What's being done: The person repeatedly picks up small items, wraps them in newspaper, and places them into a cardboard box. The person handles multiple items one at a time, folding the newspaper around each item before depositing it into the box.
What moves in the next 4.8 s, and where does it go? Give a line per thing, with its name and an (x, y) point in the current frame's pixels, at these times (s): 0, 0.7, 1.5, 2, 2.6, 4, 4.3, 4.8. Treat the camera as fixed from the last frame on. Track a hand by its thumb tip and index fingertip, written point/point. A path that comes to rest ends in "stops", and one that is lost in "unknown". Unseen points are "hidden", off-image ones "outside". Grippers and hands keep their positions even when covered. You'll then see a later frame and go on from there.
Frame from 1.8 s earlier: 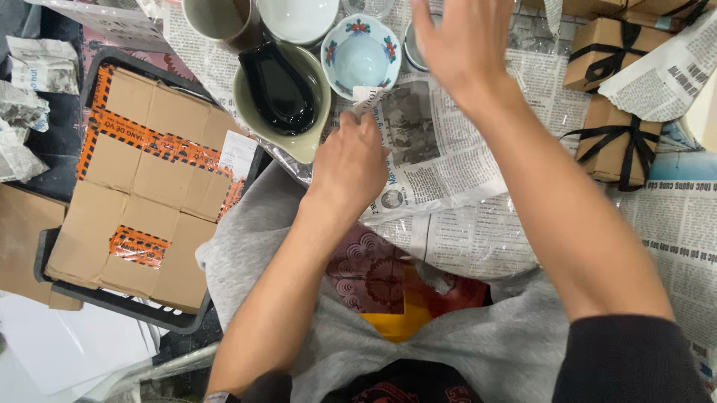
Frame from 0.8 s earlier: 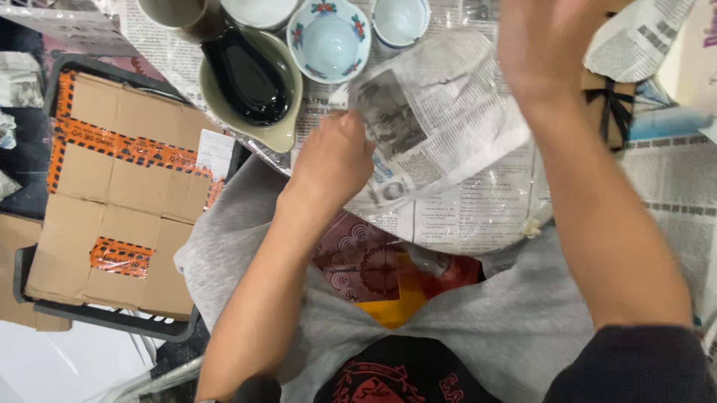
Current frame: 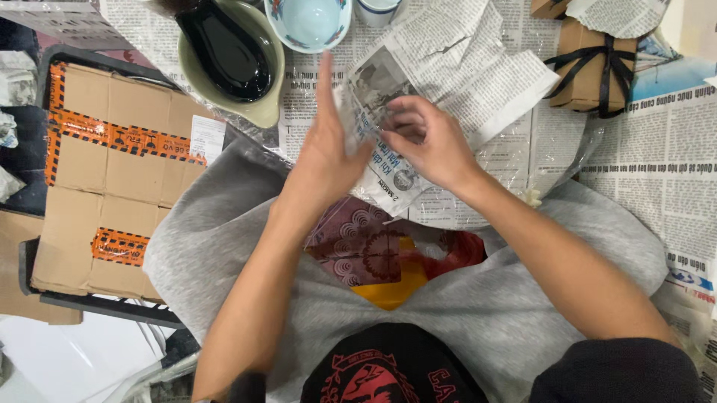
newspaper sheet with black-and-white photo: (443, 95) (452, 92) (416, 57) (452, 61) (483, 63) (447, 99) (439, 116) (464, 89)
small clear glass: (379, 121) (379, 139) hidden hidden hidden hidden hidden hidden
left hand: (365, 138)/(321, 49) (340, 162)/(356, 132) (377, 112)/(380, 120) (403, 122)/(406, 130) (402, 142)/(391, 113) (414, 160)/(426, 135) (403, 148)/(418, 139) (388, 126)/(445, 145)
right hand: (385, 139)/(392, 107) (381, 150)/(374, 121) (467, 102)/(474, 78) (439, 146)/(450, 129) (474, 113)/(476, 104) (467, 145)/(464, 102) (458, 172)/(463, 115) (489, 119)/(483, 100)

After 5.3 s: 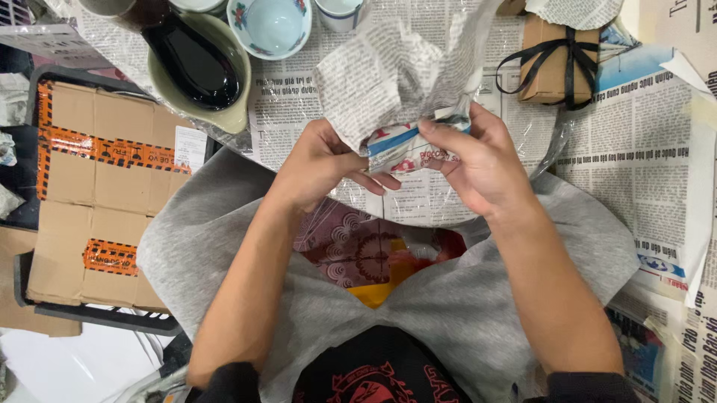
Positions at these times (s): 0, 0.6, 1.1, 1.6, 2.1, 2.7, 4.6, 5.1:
newspaper sheet with black-and-white photo: (406, 95) (395, 123) (415, 146) (421, 153) (412, 159) (400, 140) hidden hidden
left hand: (373, 158)/(391, 144) (360, 158)/(372, 133) (372, 171)/(404, 129) (340, 158)/(380, 143) (371, 177)/(373, 165) (370, 140)/(375, 121) (380, 58)/(383, 32) (134, 248)/(108, 246)
right hand: (430, 124)/(428, 107) (419, 150)/(414, 116) (431, 147)/(429, 125) (452, 136)/(438, 126) (434, 140)/(420, 137) (421, 158)/(420, 138) unknown

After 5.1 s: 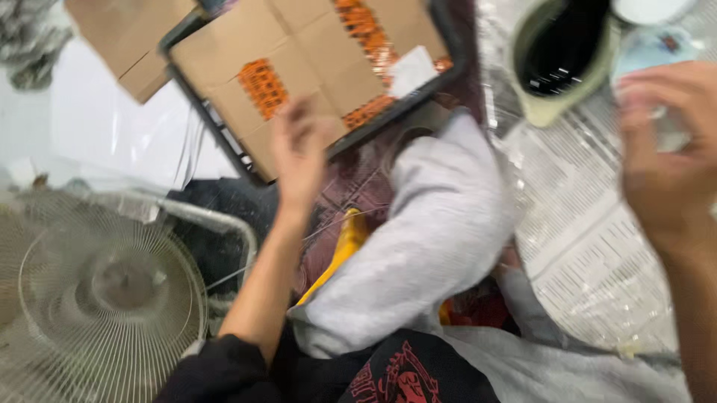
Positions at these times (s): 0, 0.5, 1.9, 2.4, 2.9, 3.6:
flattened cardboard with orange tape: (308, 67) (324, 82) (343, 76) (342, 76) (335, 75) (335, 75)
folded newspaper with orange picture: hidden hidden (256, 100) (242, 99) (177, 145) outside
left hand: (337, 131)/(318, 107) (278, 150)/(232, 142) (260, 92)/(240, 106) (231, 109)/(239, 124) (138, 184)/(131, 177) outside

